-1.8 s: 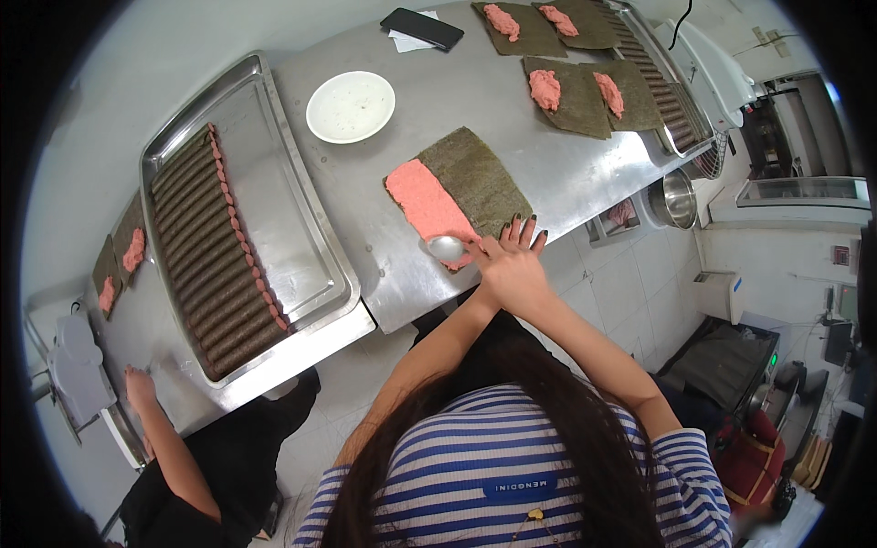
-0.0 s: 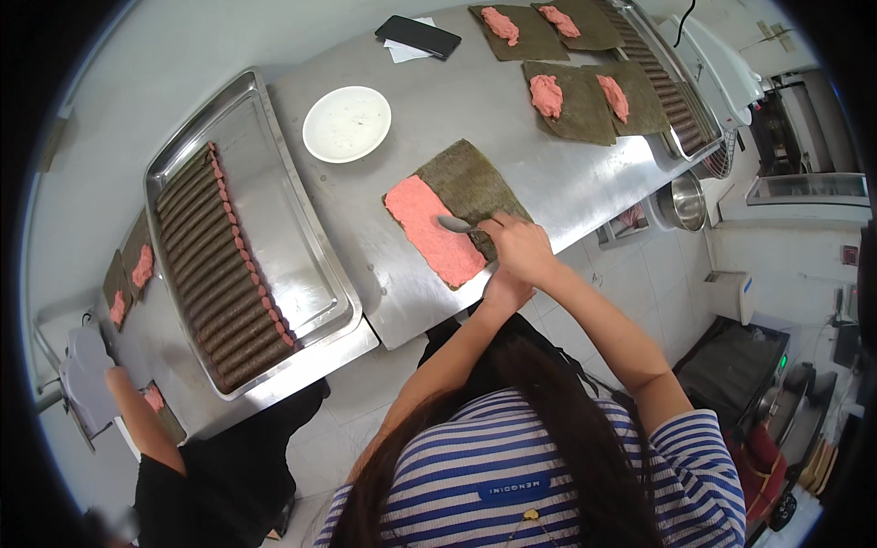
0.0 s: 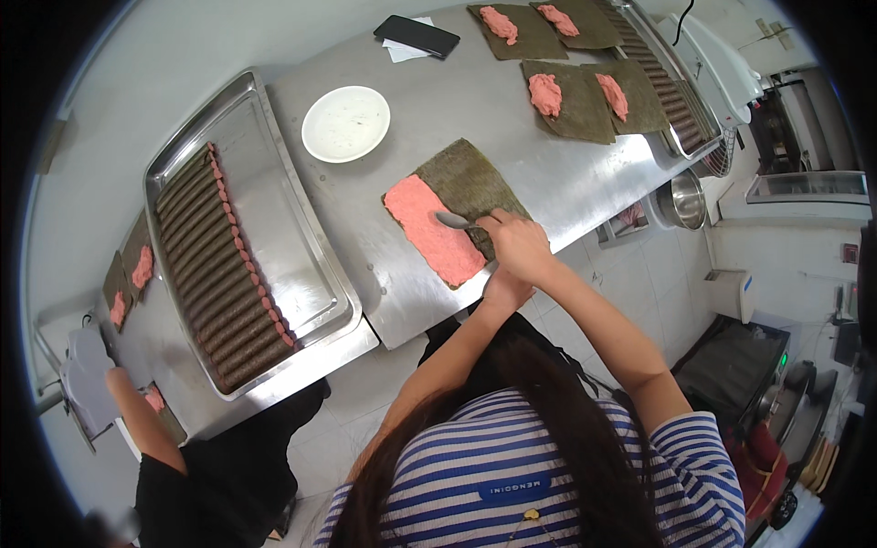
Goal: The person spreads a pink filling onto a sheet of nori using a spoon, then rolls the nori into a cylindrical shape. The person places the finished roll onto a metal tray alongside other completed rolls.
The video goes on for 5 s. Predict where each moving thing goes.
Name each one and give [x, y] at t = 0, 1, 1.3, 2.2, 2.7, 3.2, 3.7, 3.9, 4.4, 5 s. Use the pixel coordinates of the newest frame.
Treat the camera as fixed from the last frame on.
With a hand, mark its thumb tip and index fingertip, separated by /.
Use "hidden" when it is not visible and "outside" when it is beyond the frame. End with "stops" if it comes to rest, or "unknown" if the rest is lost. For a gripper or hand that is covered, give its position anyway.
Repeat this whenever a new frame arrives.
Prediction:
metal spoon: [470, 225] [477, 285] [486, 264] [502, 244] [455, 210] [453, 208] [442, 198] [419, 166] [404, 159] [420, 167]
right hand: [497, 234]/[482, 221] [500, 288]/[489, 275] [509, 284]/[499, 270] [524, 250]/[517, 244] [482, 208]/[467, 211] [470, 190]/[458, 194] [456, 181]/[446, 185] [442, 164]/[430, 168] [425, 152]/[415, 155] [443, 168]/[440, 165]

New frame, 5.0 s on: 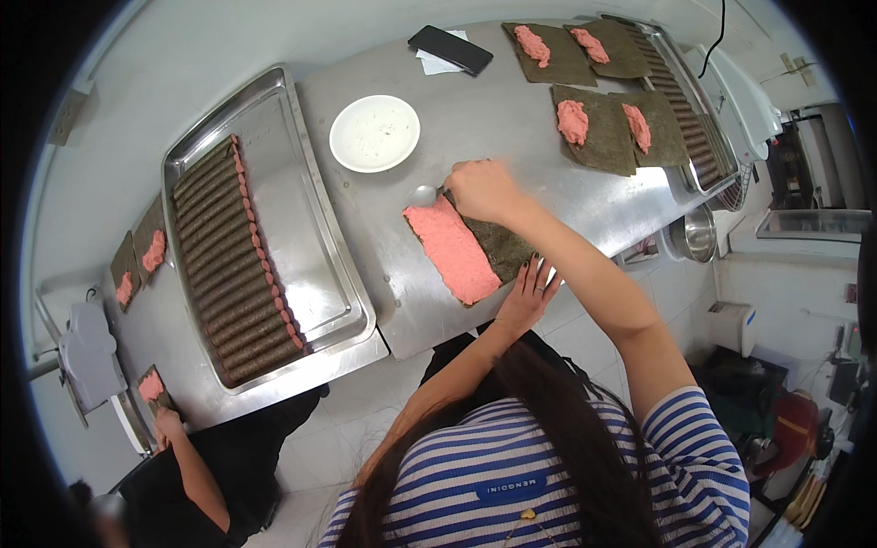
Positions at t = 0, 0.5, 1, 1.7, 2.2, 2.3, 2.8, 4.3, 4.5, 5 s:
metal spoon: [441, 189] [455, 197] [471, 206] [481, 227] [457, 166] [462, 185] [467, 217] [470, 230] [494, 258] [456, 188]
right hand: [464, 193]/[461, 189] [481, 195]/[475, 194] [491, 204]/[484, 203] [497, 215]/[489, 217] [473, 167]/[467, 169] [481, 181]/[476, 184] [486, 206]/[480, 209] [491, 220]/[480, 223] [514, 244]/[502, 249] [476, 180]/[464, 184]

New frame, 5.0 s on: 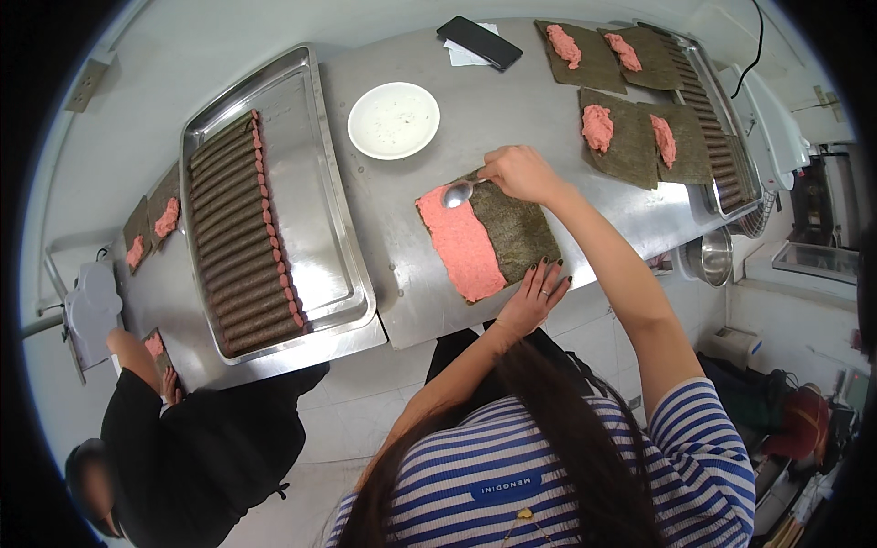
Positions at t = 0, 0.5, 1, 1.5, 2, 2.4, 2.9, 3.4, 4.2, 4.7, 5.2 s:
metal spoon: [474, 182] [480, 171] [501, 232] [528, 296] [515, 283] [483, 289] [487, 291] [506, 303] [496, 247] [488, 224] [473, 209]
right hand: [495, 176]/[483, 179] [506, 176]/[498, 174] [524, 241]/[516, 238] [554, 307]/[543, 299] [531, 304]/[529, 290] [507, 299]/[507, 285] [510, 305]/[506, 288] [515, 325]/[514, 309] [515, 274]/[516, 258] [497, 253]/[497, 236] [481, 236]/[479, 218]

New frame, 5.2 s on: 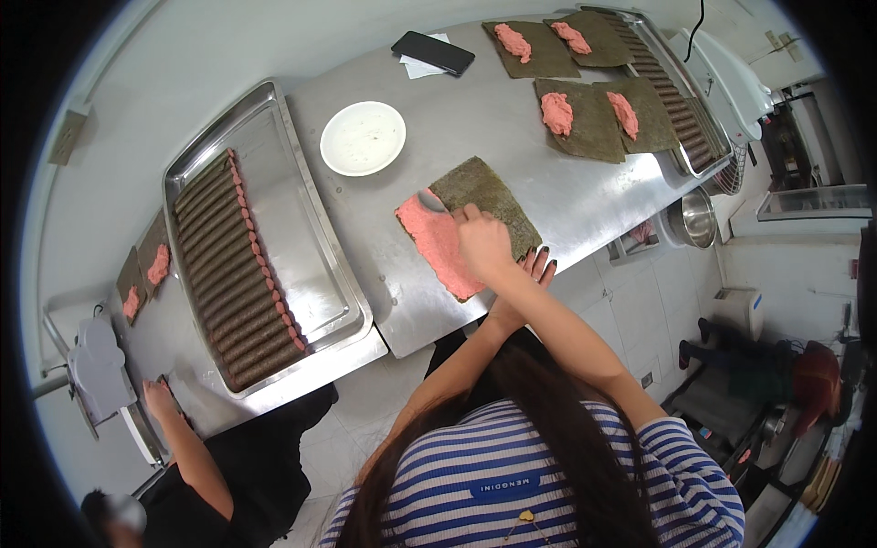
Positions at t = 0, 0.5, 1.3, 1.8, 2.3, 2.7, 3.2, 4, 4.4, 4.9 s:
metal spoon: [448, 211] [569, 156] [581, 166] stops
nori sheet with spread pink filling: [469, 227] [462, 231] [468, 225] [467, 218] [467, 216] [470, 215] [471, 215] [472, 216] [460, 247] [458, 245]
left hand: [543, 288]/[551, 261] [535, 312]/[547, 285] [420, 315]/[410, 289] [440, 292]/[440, 274] [432, 242]/[426, 231] [432, 227]/[419, 215] [436, 237]/[438, 214] [437, 229]/[453, 213] [440, 283]/[440, 267] [432, 280]/[434, 264]
right hand: [461, 236]/[455, 219] [572, 177]/[569, 164] [478, 311]/[470, 300] [481, 289]/[482, 281] [488, 283]/[490, 277] [462, 293]/[457, 270] [464, 272]/[464, 245] [463, 252]/[464, 232] [468, 287]/[467, 274] [494, 287]/[496, 277]

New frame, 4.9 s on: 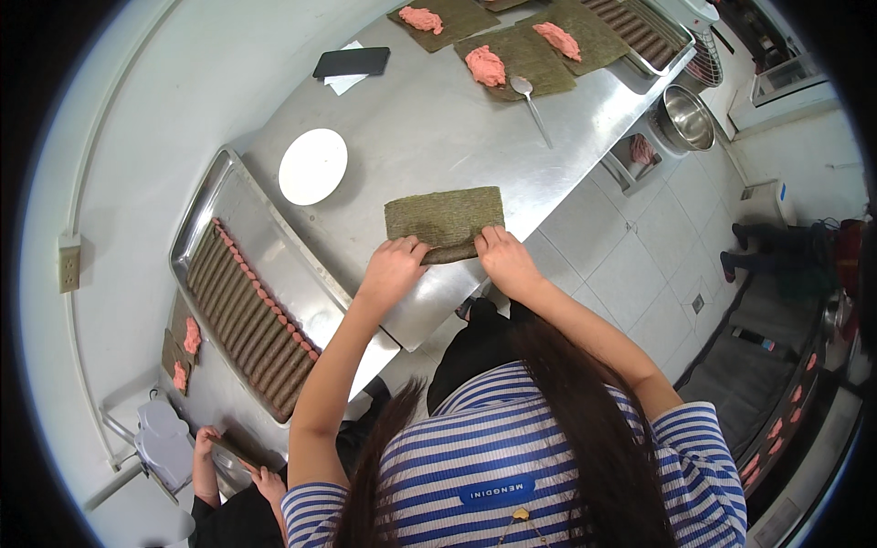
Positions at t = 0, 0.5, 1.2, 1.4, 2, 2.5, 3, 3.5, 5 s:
left hand: [423, 269]/[420, 254] [411, 273]/[410, 255] [408, 271]/[407, 252] [407, 266]/[405, 247] [422, 261]/[423, 240] [423, 257]/[425, 241] [428, 251]/[426, 232] [428, 250]/[425, 235] [426, 244]/[424, 224]
right hand: [486, 257]/[485, 247] [486, 255]/[483, 244] [505, 249]/[502, 241] [479, 252]/[474, 241] [455, 253]/[449, 237] [495, 239]/[494, 232] [453, 245]/[447, 229] [489, 231]/[485, 224] [451, 236]/[446, 224]

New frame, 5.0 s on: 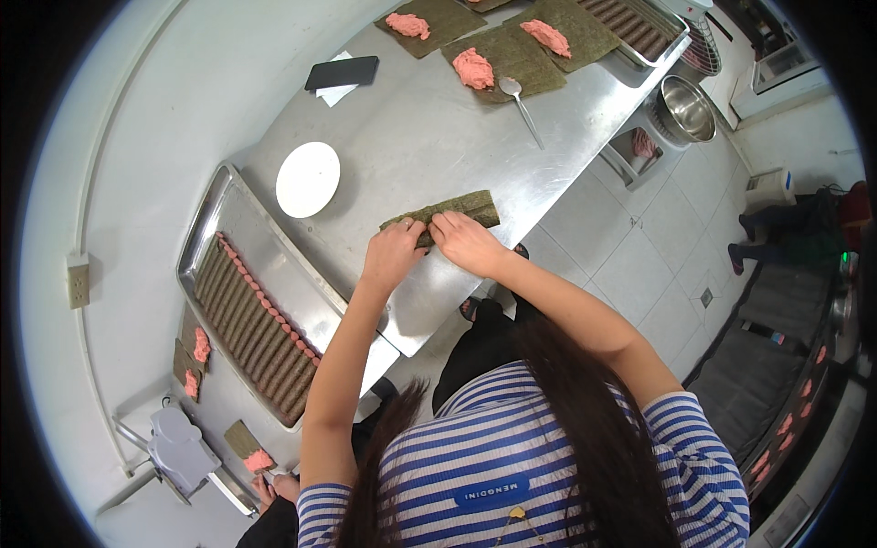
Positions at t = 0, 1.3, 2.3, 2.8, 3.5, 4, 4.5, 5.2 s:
left hand: [422, 250]/[420, 230] [412, 254]/[413, 235] [411, 251]/[410, 226] [416, 245]/[417, 226] [403, 254]/[400, 227] [406, 257]/[406, 241] stops
right hand: [446, 242]/[441, 229] [457, 236]/[454, 228] [464, 231]/[459, 220] [451, 232]/[447, 219] [499, 224]/[497, 217] [468, 246]/[455, 228] [490, 235]/[479, 221] [448, 244]/[436, 230]

